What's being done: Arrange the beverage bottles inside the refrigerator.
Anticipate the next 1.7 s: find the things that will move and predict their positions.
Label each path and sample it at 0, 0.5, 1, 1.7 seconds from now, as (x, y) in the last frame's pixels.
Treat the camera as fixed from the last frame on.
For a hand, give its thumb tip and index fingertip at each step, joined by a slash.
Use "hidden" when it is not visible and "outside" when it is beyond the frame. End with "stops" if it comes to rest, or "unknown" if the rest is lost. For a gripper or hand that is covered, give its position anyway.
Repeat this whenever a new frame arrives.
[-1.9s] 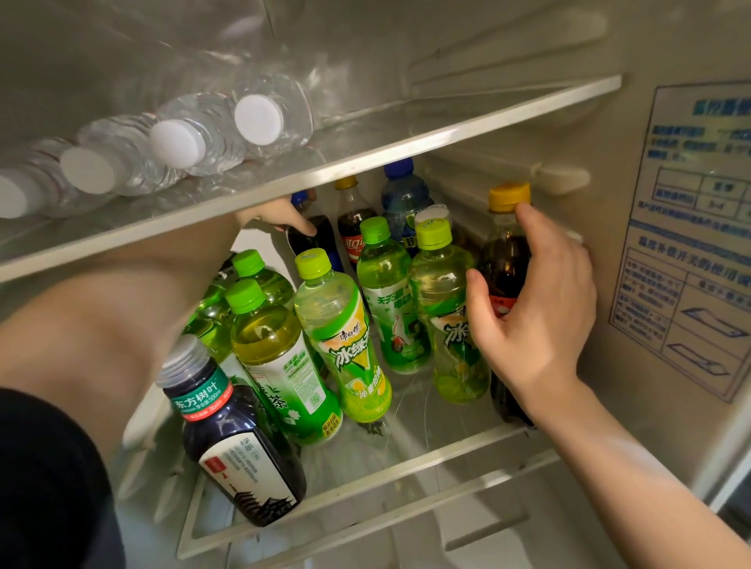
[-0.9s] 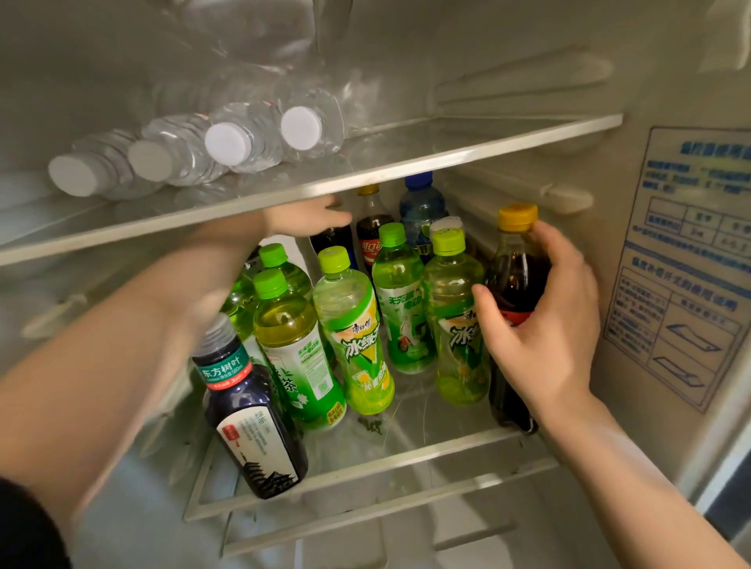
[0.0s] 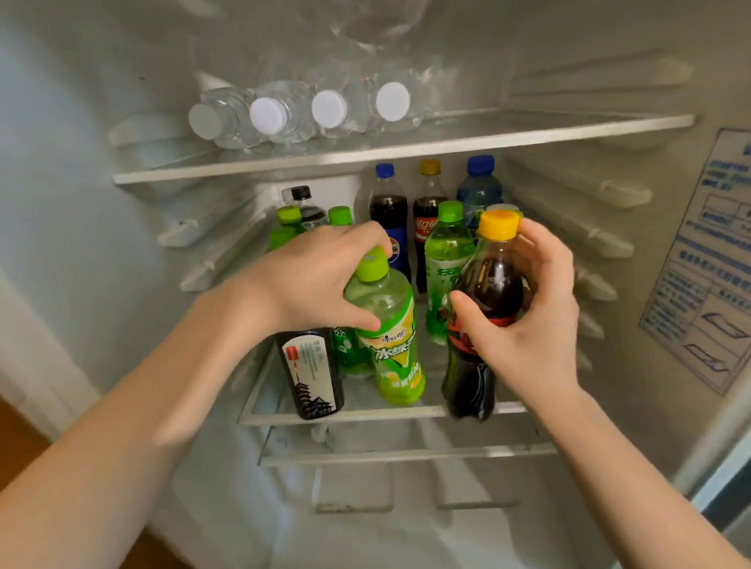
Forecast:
yellow-capped Coca-Cola bottle: (482, 317) (404, 300) (406, 306) (406, 306)
iced green tea bottle with lemon label: (388, 328) (347, 343) (354, 354) (512, 350)
left hand: (379, 326)/(388, 256) (340, 335)/(355, 262) (359, 347)/(363, 247) (433, 240)/(434, 184)
right hand: (454, 295)/(509, 225) (371, 279)/(414, 209) (432, 287)/(437, 245) (488, 362)/(523, 281)

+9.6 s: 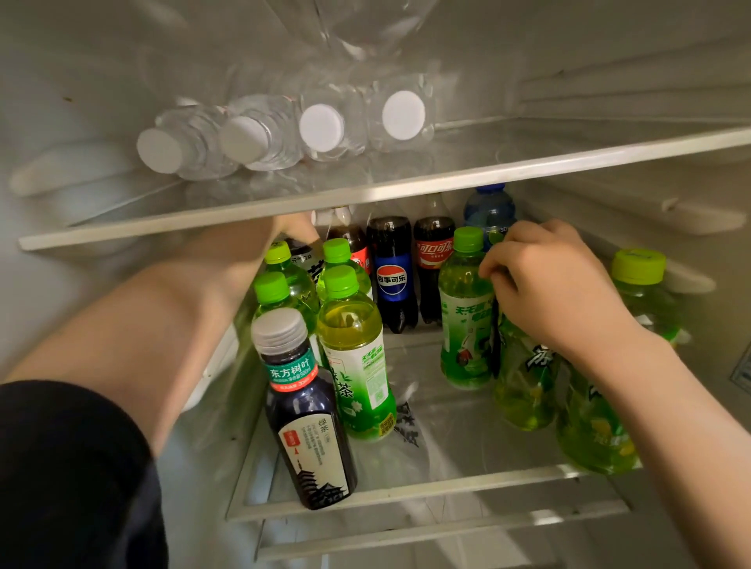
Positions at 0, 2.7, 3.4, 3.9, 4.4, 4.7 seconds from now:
iced green tea bottle with lemon label: (613, 381) (613, 381) (613, 381) (613, 381) (624, 365) (625, 365)
right hand: (501, 263)/(482, 262) (498, 260)/(480, 258) (500, 261)/(482, 258) (564, 299)/(557, 267) (607, 372)/(683, 315) (583, 370)/(670, 304)

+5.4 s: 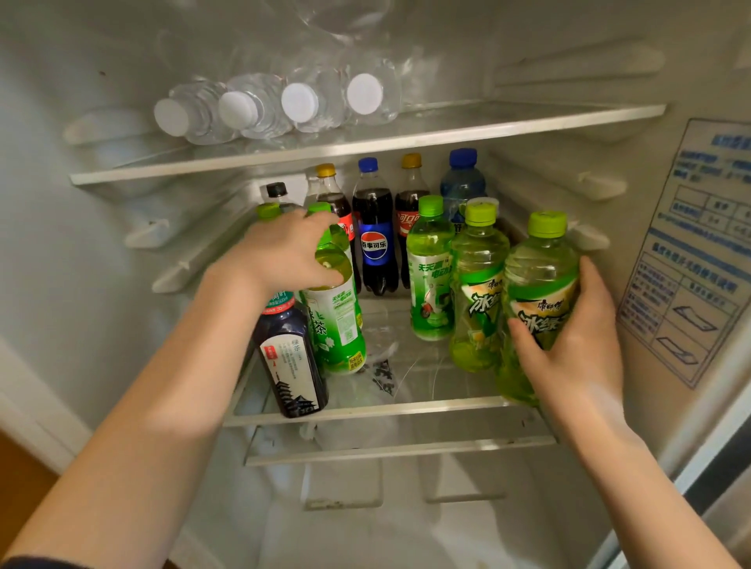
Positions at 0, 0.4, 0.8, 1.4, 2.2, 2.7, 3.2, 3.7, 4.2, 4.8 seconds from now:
iced green tea bottle with lemon label: (537, 309) (523, 312) stops
amber green tea bottle with white-green label: (334, 303) (356, 305) (382, 312) (383, 310) (383, 310) (383, 310) (383, 310) (383, 310) (386, 310) (371, 317)
green tea bottle with white-green label: (332, 231) (332, 231) (332, 231) (332, 231) (332, 231) (332, 231) (329, 276) (332, 292) (303, 291) (303, 291)
dark tea bottle with pagoda label: (286, 350) (286, 350) (286, 350) (286, 350) (286, 350) (286, 350) (286, 350) (286, 350) (285, 339) (242, 347)
green drink bottle with lime cap: (269, 212) (269, 212) (269, 212) (282, 241) (283, 236) (277, 231) (271, 236) stops
left hand: (342, 274)/(336, 216) (365, 252)/(360, 229) (397, 247)/(381, 235) (276, 221)/(277, 202) (285, 224)/(289, 210) (296, 202)/(294, 200) (328, 231)/(336, 216) (333, 230)/(343, 209) (295, 298)/(277, 252) (250, 298)/(235, 244)
right hand: (507, 317)/(567, 257) (510, 300)/(561, 252) (489, 303)/(531, 256) (502, 286)/(534, 240) (458, 203)/(467, 207) (455, 218)/(461, 209) (460, 219)/(474, 208) (419, 224)/(427, 202) (354, 214)/(356, 205) (330, 261)/(352, 229)

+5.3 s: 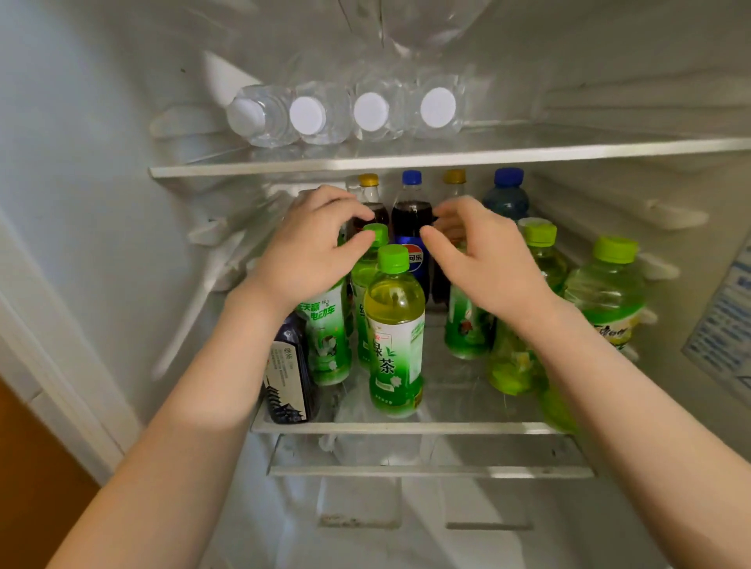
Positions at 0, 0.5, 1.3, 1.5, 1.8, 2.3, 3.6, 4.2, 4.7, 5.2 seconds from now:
iced green tea bottle with lemon label: (522, 323) (522, 323) (522, 323) (522, 323) (522, 323) (513, 309) stops
green tea bottle with cartoon label: (469, 305) (472, 287) (456, 317) stops
dark tea bottle with white cap: hidden hidden (512, 243) (511, 246) (505, 246) (485, 255) (480, 248) stops
green drink bottle with lime cap: (327, 241) (327, 241) (327, 241) (328, 242) (329, 243) (331, 244) (335, 250) (341, 251) (432, 238) (501, 231)
left hand: (369, 229)/(372, 212) (379, 242)/(382, 220) (384, 225)/(383, 214) (380, 216)/(382, 215) (380, 219)/(380, 212) (347, 190)/(339, 182) (338, 216)/(336, 208) (343, 226)/(353, 219) (435, 214)/(442, 200) (496, 212)/(506, 196)
right hand: (421, 226)/(433, 206) (472, 220)/(478, 205) (505, 180)/(498, 188) (514, 217)/(529, 221) (504, 235)/(517, 230) (456, 238)/(457, 237) (554, 260)/(547, 252) (556, 214)/(539, 204) (569, 287)/(579, 269) (571, 286)/(583, 268)

